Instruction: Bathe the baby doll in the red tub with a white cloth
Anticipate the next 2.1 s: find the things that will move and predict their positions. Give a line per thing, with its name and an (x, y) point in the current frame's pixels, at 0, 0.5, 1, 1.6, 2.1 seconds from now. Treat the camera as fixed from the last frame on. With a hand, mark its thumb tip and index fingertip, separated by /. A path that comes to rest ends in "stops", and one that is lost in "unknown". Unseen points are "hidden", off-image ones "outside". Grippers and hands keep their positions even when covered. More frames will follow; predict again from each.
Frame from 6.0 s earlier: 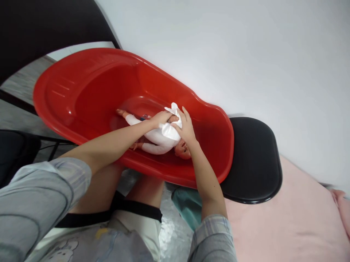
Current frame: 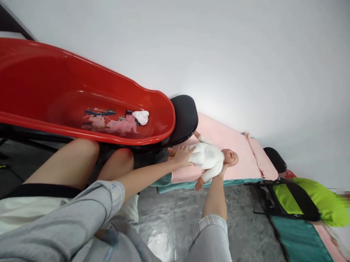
left hand: (193, 162)/(196, 147) (159, 166)/(164, 158) (78, 177)/(89, 174) (60, 177)/(75, 175) (61, 175)/(75, 177)

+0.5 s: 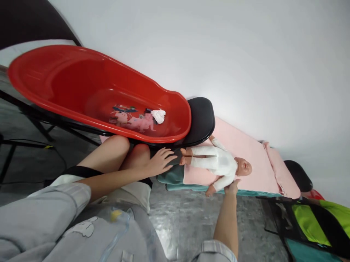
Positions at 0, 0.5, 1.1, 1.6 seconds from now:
left hand: (172, 165)/(177, 158) (104, 166)/(112, 164) (91, 163)/(101, 164) (92, 162)/(102, 165)

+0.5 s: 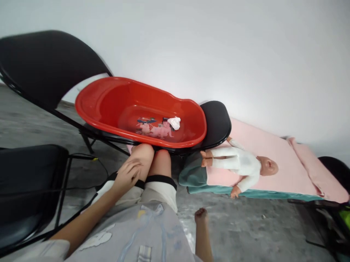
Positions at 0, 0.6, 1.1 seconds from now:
left hand: (138, 169)/(143, 168) (129, 168)/(136, 168) (130, 166)/(137, 169)
right hand: (202, 199)/(199, 207) (145, 178)/(144, 183) (144, 177)/(143, 180)

